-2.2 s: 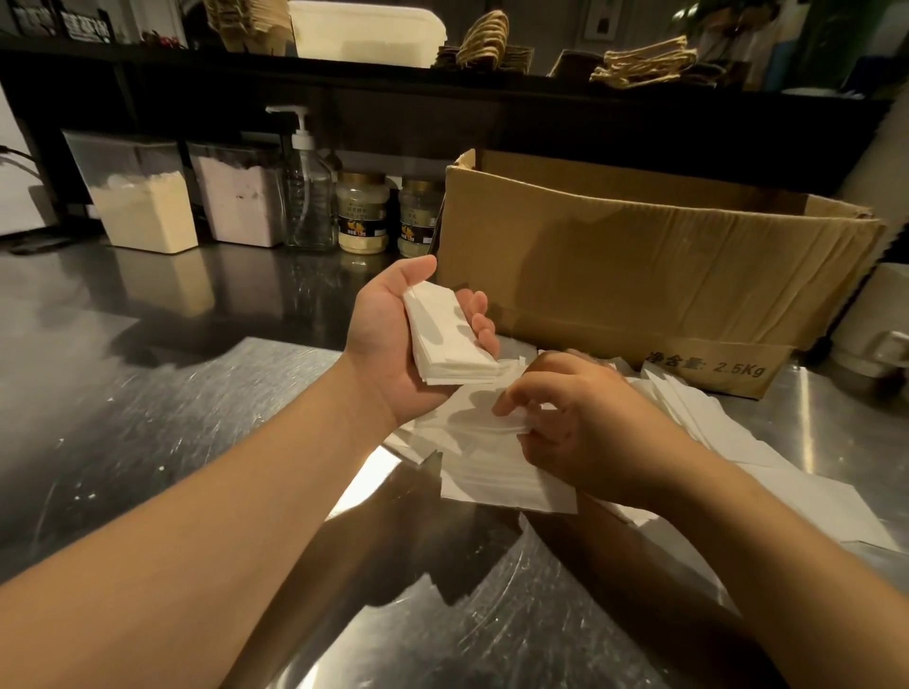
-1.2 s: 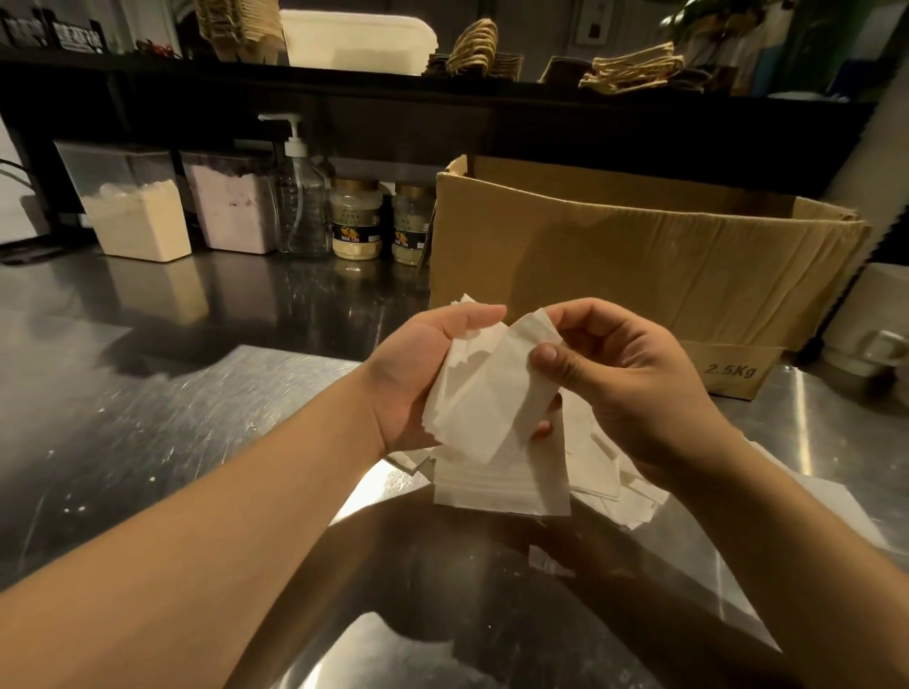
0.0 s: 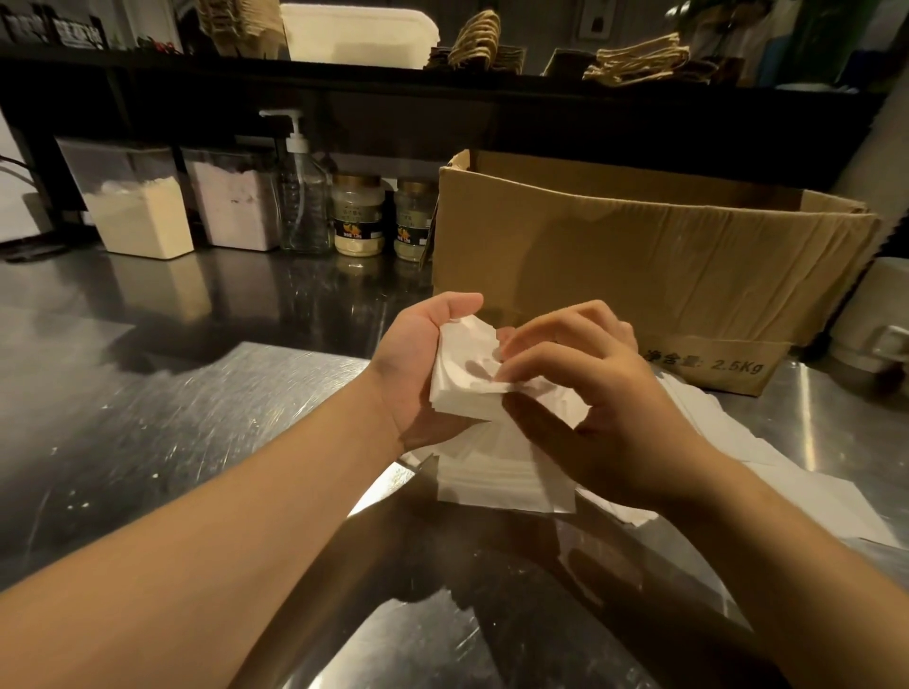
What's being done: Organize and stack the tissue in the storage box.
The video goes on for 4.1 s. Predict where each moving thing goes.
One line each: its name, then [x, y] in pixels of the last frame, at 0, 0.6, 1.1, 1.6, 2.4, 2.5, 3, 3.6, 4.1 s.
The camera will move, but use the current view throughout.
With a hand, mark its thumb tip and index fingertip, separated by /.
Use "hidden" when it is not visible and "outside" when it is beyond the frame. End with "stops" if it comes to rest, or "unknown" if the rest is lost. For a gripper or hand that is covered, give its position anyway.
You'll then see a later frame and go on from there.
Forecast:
stack of white folded tissues: [463, 372] [473, 392] [489, 392] [488, 385] [445, 340] [441, 337] [439, 333] [439, 335] [455, 380]
white folded tissue: [486, 367] [512, 399] [501, 395] hidden hidden hidden hidden hidden hidden
white folded tissue: hidden hidden hidden hidden [449, 425] [449, 425] [443, 421] [452, 413] [508, 396]
left hand: [489, 305]/[513, 330] [517, 309]/[560, 355] [529, 327]/[554, 354] [519, 315]/[553, 335] [462, 280]/[495, 293] [452, 272]/[485, 289] [445, 268]/[482, 288] [454, 275]/[489, 296] [518, 330]/[546, 349]
right hand: [495, 403]/[491, 383] [537, 342]/[530, 353] [527, 342]/[537, 327] [474, 457]/[503, 308] [512, 375]/[522, 356] [501, 405]/[502, 391] [459, 440]/[443, 410] [506, 381]/[494, 378] [552, 340]/[534, 333]

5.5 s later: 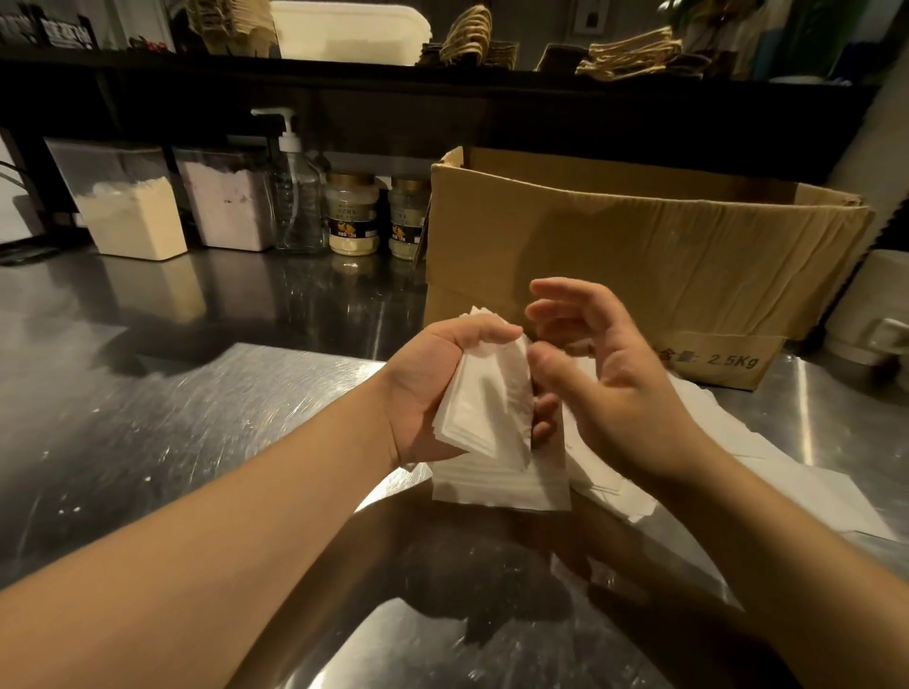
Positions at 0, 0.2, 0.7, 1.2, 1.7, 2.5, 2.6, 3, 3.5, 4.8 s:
stack of white folded tissues: [483, 392] [488, 395] [485, 391] [462, 357] [438, 329] stops
white folded tissue: hidden hidden hidden hidden [434, 422] [432, 421] [433, 421] [433, 421] [438, 415] [473, 436]
left hand: [531, 341]/[556, 360] [525, 348]/[556, 344] [522, 354]/[545, 341] [489, 305]/[524, 320] [442, 265]/[483, 281] [444, 268]/[485, 282] [445, 269]/[485, 282] [445, 270]/[486, 283] [445, 271]/[485, 284] [446, 274]/[478, 287]
right hand: [523, 348]/[535, 289] [468, 472]/[493, 286] [465, 471]/[495, 280] [509, 364]/[522, 316] [479, 437]/[464, 404] [467, 419]/[445, 408] [467, 419]/[446, 408] [466, 428]/[445, 408] [472, 420]/[453, 410] [504, 405]/[497, 397]

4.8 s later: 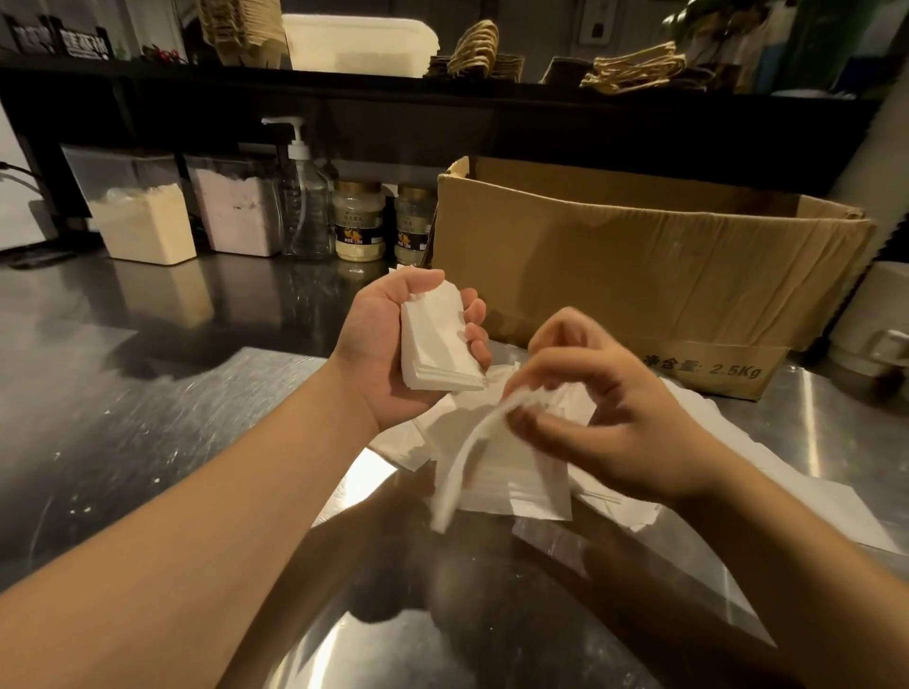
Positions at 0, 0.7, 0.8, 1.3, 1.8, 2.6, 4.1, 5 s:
stack of white folded tissues: [438, 337] [474, 393] [472, 392] [488, 406] [488, 439] [460, 354] [439, 334] [466, 396]
white folded tissue: [476, 443] [509, 407] [507, 406] [500, 409] [493, 445] hidden hidden hidden
white folded tissue: hidden hidden hidden hidden hidden [496, 434] [480, 405] [515, 412]
left hand: [451, 283]/[482, 295] [510, 308]/[555, 347] [506, 288]/[558, 346] [509, 311]/[551, 354] [536, 425]/[564, 415] [477, 281]/[531, 314] [441, 258]/[498, 290] [520, 335]/[555, 359]
right hand: [507, 413]/[500, 405] [542, 357]/[534, 336] [543, 358]/[535, 334] [523, 387]/[526, 341] [532, 358]/[529, 338] [538, 361]/[534, 353] [521, 397]/[504, 388] [558, 351]/[559, 344]

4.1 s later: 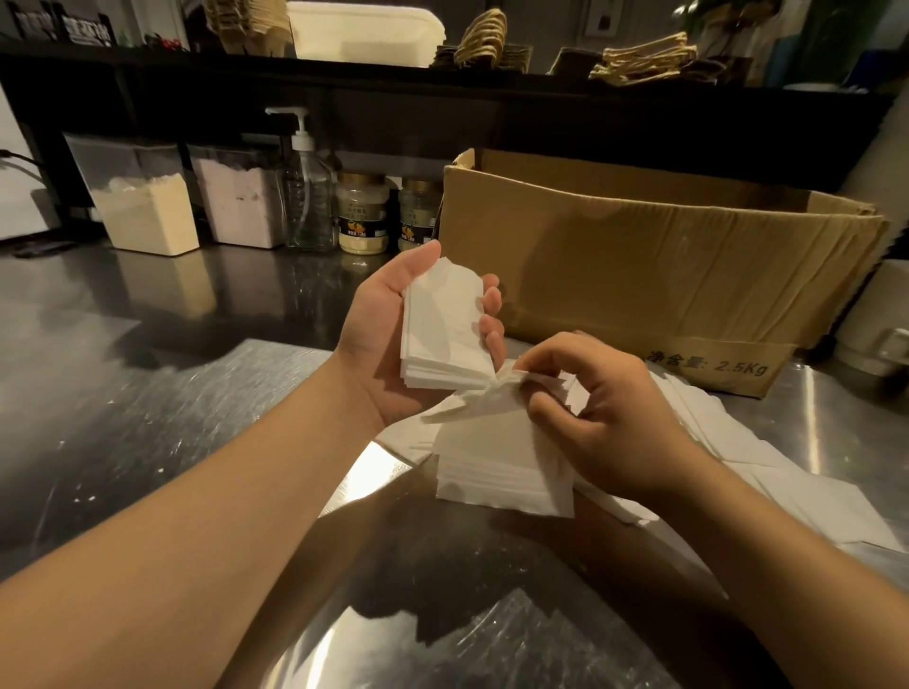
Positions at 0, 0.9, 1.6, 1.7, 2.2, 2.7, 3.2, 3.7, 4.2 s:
stack of white folded tissues: [445, 327] [472, 389] [492, 404] [492, 404] [498, 404] [499, 393] [472, 353] [457, 335] [458, 337]
white folded tissue: [486, 398] [521, 406] [503, 412] [502, 413] [508, 408] hidden hidden hidden hidden
left hand: [448, 250]/[504, 283] [527, 329]/[561, 353] [537, 379]/[548, 365] [529, 374]/[546, 364] [533, 389]/[547, 370] [536, 371]/[547, 350] [494, 313]/[534, 316] [470, 287]/[509, 291] [473, 290]/[508, 296]
right hand: [527, 390]/[509, 381] [565, 345]/[567, 338] [530, 345]/[537, 340] [530, 347]/[537, 341] [540, 346]/[546, 338] [471, 473]/[503, 284] [541, 350]/[545, 350] [497, 472]/[485, 417] [546, 474]/[486, 409]

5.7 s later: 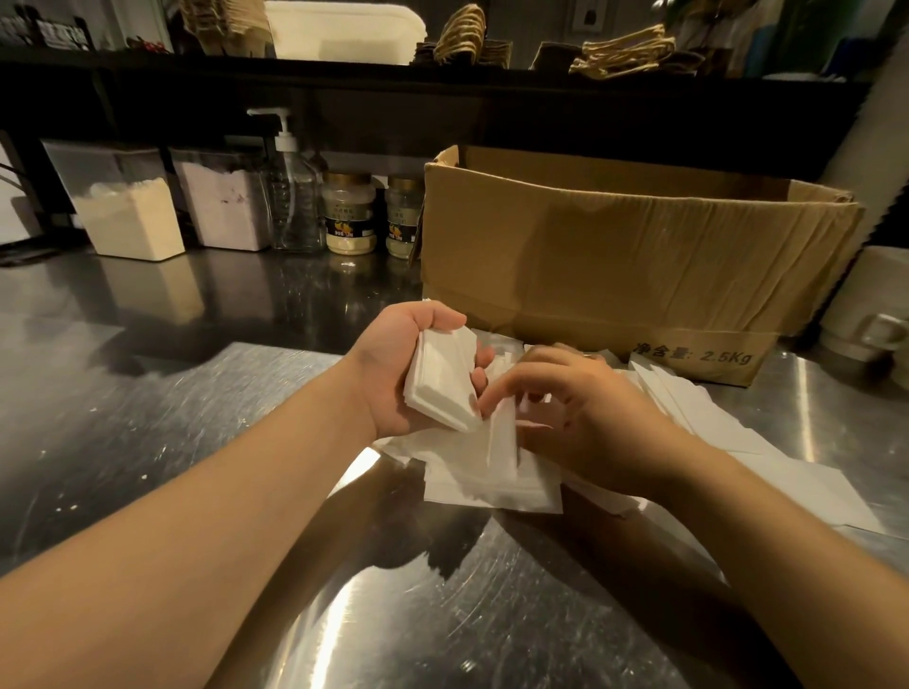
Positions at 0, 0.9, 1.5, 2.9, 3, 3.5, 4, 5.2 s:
stack of white folded tissues: [443, 375] [457, 383] [476, 388] [437, 338] [438, 339] [438, 341] [437, 338] [448, 350]
white folded tissue: [497, 423] [486, 398] [483, 396] hidden hidden hidden hidden hidden
white folded tissue: hidden hidden hidden [479, 448] [479, 449] [485, 429] [489, 440] [501, 413]
left hand: [468, 327]/[489, 346] [497, 290]/[535, 351] [504, 348]/[525, 344] [449, 291]/[481, 300] [449, 292]/[482, 300] [450, 294]/[481, 302] [449, 293]/[479, 298] [475, 316]/[496, 307]
right hand: [498, 437]/[477, 418] [534, 328]/[519, 342] [462, 469]/[491, 285] [504, 485]/[468, 424] [512, 488]/[468, 424] [518, 446]/[468, 407] [533, 474]/[478, 420] [539, 376]/[521, 362]

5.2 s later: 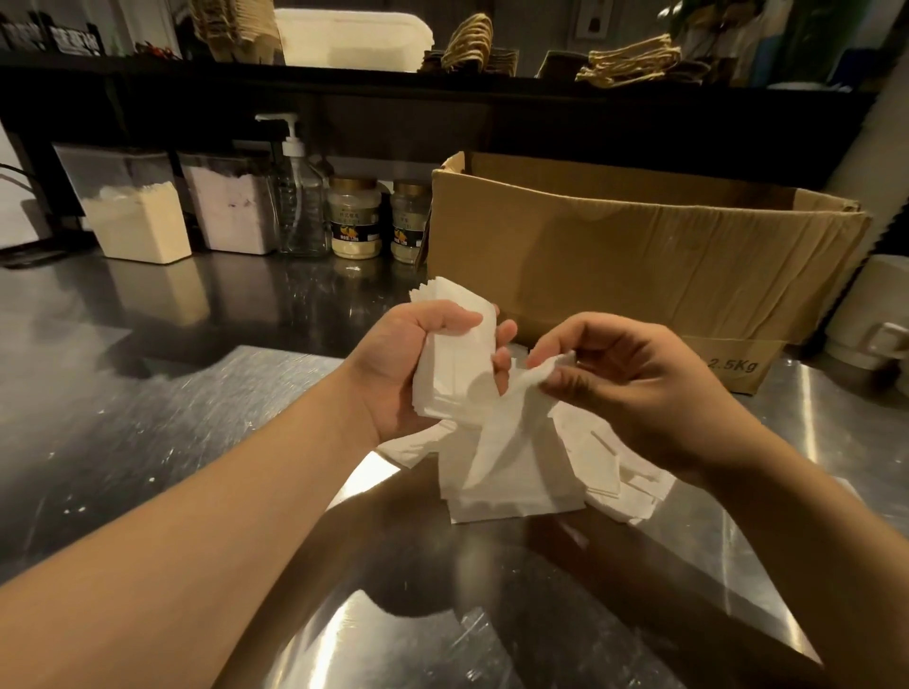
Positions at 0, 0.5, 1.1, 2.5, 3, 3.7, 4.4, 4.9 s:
stack of white folded tissues: [454, 355] [459, 398] [484, 394] [481, 381] [481, 408] [478, 369] [457, 344] [454, 341]
white folded tissue: [508, 419] [508, 395] [598, 371] [591, 418] [508, 404] [485, 373] hidden hidden
white folded tissue: [518, 480] [518, 480] [518, 480] [518, 480] [518, 480] [518, 480] [503, 464] [498, 460]
left hand: [483, 322]/[503, 313] [505, 325]/[550, 353] [511, 320]/[545, 353] [502, 330]/[540, 347] [525, 326]/[556, 355] [502, 324]/[538, 339] [466, 293]/[503, 303] [462, 288]/[498, 298]
right hand: [547, 382]/[529, 369] [545, 340]/[541, 340] [573, 328]/[575, 332] [566, 348]/[564, 360] [547, 341]/[537, 338] [535, 346]/[548, 300] [505, 440]/[505, 420] [505, 440]/[500, 425]

